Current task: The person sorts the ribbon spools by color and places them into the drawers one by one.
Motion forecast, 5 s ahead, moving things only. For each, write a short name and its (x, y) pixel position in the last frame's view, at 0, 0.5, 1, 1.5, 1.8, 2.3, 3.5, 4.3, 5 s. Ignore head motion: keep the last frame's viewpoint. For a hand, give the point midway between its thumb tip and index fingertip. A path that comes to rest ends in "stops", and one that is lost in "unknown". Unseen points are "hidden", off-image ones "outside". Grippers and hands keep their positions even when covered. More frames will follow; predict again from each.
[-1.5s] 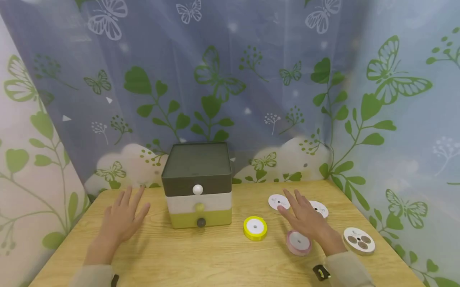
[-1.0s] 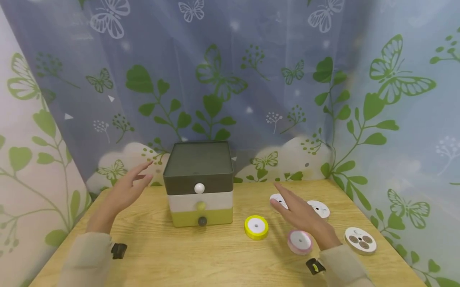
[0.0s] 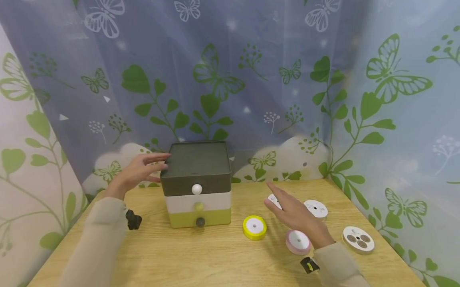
dark green drawer with white knob: (196, 185) (196, 185) (196, 185) (196, 185) (196, 185) (196, 185) (196, 193) (195, 197) (195, 200)

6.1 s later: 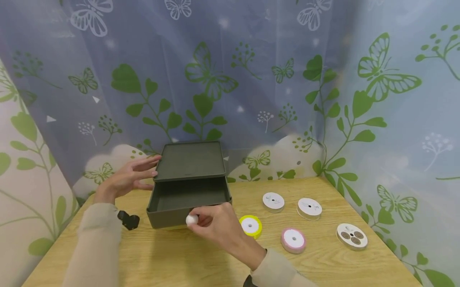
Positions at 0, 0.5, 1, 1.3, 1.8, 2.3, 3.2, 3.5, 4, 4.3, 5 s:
dark green drawer with white knob: (189, 208) (189, 212) (189, 213) (188, 215) stops
right hand: (191, 218) (191, 223) (191, 225) (191, 227) (189, 234) (192, 232) (244, 192) (245, 200) (245, 214) (245, 222) (248, 224)

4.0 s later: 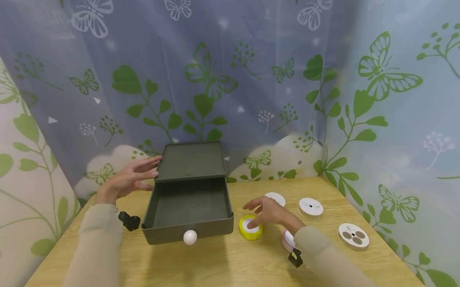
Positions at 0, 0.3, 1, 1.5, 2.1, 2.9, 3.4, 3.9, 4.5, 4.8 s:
yellow ribbon spool: (251, 227) (251, 227) (252, 226) (258, 216) (253, 216) (254, 199) (253, 188) (249, 181) (234, 181) (225, 183)
right hand: (246, 214) (245, 222) (248, 224) (253, 215) (249, 215) (248, 199) (248, 188) (245, 183) (231, 184) (223, 186)

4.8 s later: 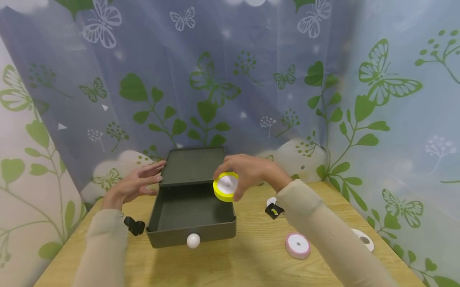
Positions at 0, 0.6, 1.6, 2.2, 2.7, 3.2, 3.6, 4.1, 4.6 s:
yellow ribbon spool: (227, 187) (207, 189) (183, 200) (185, 204) (184, 209) stops
right hand: (225, 190) (206, 191) (183, 201) (183, 204) (183, 210) (185, 208) (184, 204) (192, 216) (191, 232)

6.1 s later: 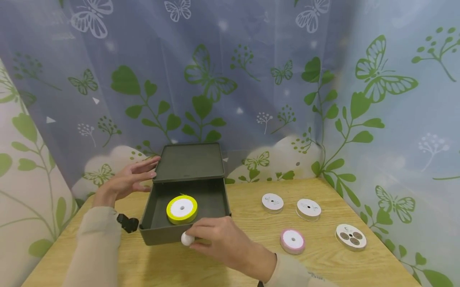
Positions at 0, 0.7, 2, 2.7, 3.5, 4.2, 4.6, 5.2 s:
dark green drawer with white knob: (186, 226) (186, 221) (188, 206) (189, 198) (189, 192) (189, 188) stops
right hand: (190, 238) (192, 228) (192, 212) (191, 203) (192, 196) (193, 191) (193, 190) (197, 196)

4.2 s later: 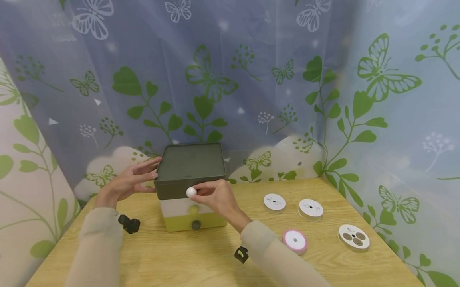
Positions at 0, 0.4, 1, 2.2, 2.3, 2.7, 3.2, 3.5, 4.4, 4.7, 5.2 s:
white drawer with yellow-green knob: (192, 206) (192, 206) (192, 206) (193, 206) (193, 207) (192, 209) (192, 213) (192, 216) (192, 223) (192, 226) (192, 231)
right hand: (194, 191) (194, 191) (198, 197) (195, 207) (195, 208) (194, 211) (194, 216) (194, 221) (193, 233) (193, 237) (192, 246)

